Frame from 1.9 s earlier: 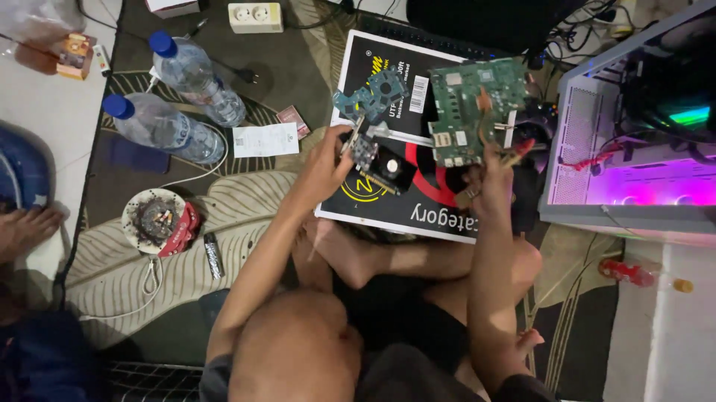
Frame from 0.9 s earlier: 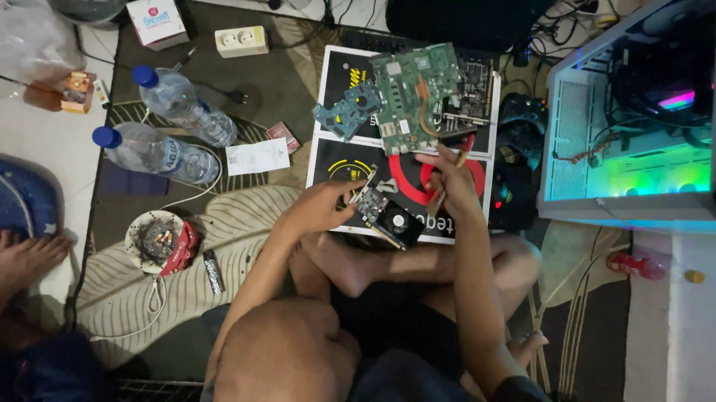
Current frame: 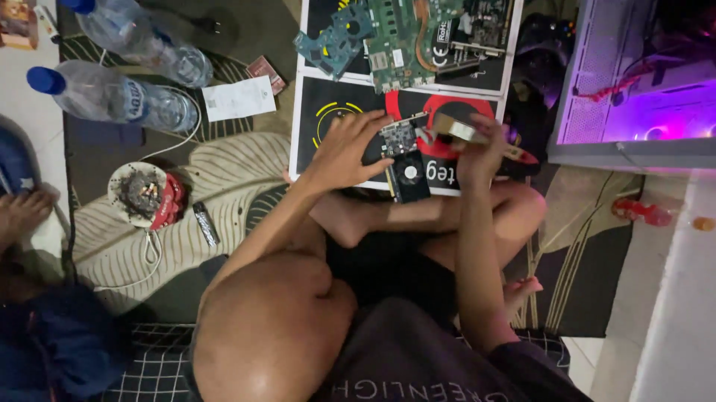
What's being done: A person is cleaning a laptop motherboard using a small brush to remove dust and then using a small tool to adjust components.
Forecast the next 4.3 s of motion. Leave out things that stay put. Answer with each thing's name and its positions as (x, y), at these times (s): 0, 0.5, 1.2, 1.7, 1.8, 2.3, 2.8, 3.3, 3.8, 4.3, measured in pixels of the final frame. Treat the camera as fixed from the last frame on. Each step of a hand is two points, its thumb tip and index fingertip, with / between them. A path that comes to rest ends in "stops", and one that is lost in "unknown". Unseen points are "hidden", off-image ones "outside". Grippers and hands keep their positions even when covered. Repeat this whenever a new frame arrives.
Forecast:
small wooden brush with red handle tip: (481, 140) (455, 141) (439, 138) (424, 160) (429, 152) (423, 159) (420, 160) (437, 149) (420, 156) (425, 159)
left hand: (389, 161)/(392, 118) (394, 180)/(387, 116) (394, 173)/(390, 114) (391, 159)/(389, 115) (390, 160)/(389, 115) (374, 145)/(390, 120) (365, 140)/(388, 120) stops
right hand: (518, 131)/(481, 122) (443, 128)/(426, 144) (425, 121)/(419, 122) (390, 156)/(388, 138) (402, 142)/(400, 128) (392, 154)/(390, 138) (402, 140)/(400, 128) (410, 132)/(401, 122) (391, 147)/(384, 139) (414, 133)/(408, 127)

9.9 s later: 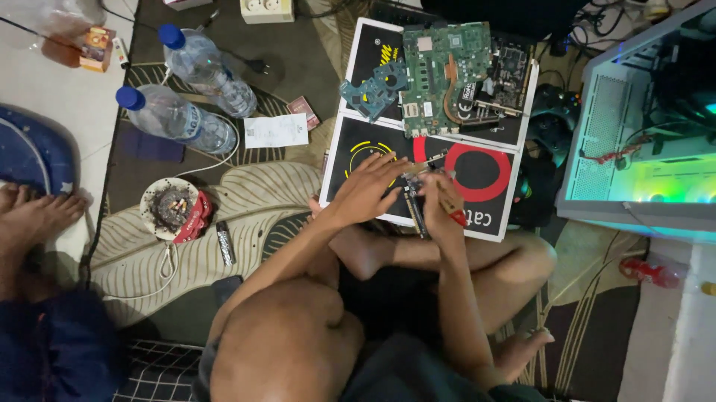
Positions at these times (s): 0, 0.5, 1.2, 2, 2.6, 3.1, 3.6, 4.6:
small wooden brush with red handle tip: (441, 199) (442, 196) (453, 195) (472, 194) (438, 202) (429, 214) (457, 199) (437, 200)
right hand: (418, 185)/(413, 181) (424, 180)/(416, 180) (431, 181)/(422, 179) (461, 173)/(458, 165) (426, 184)/(419, 178) (407, 203)/(402, 196) (433, 184)/(425, 182) (417, 186)/(409, 202)

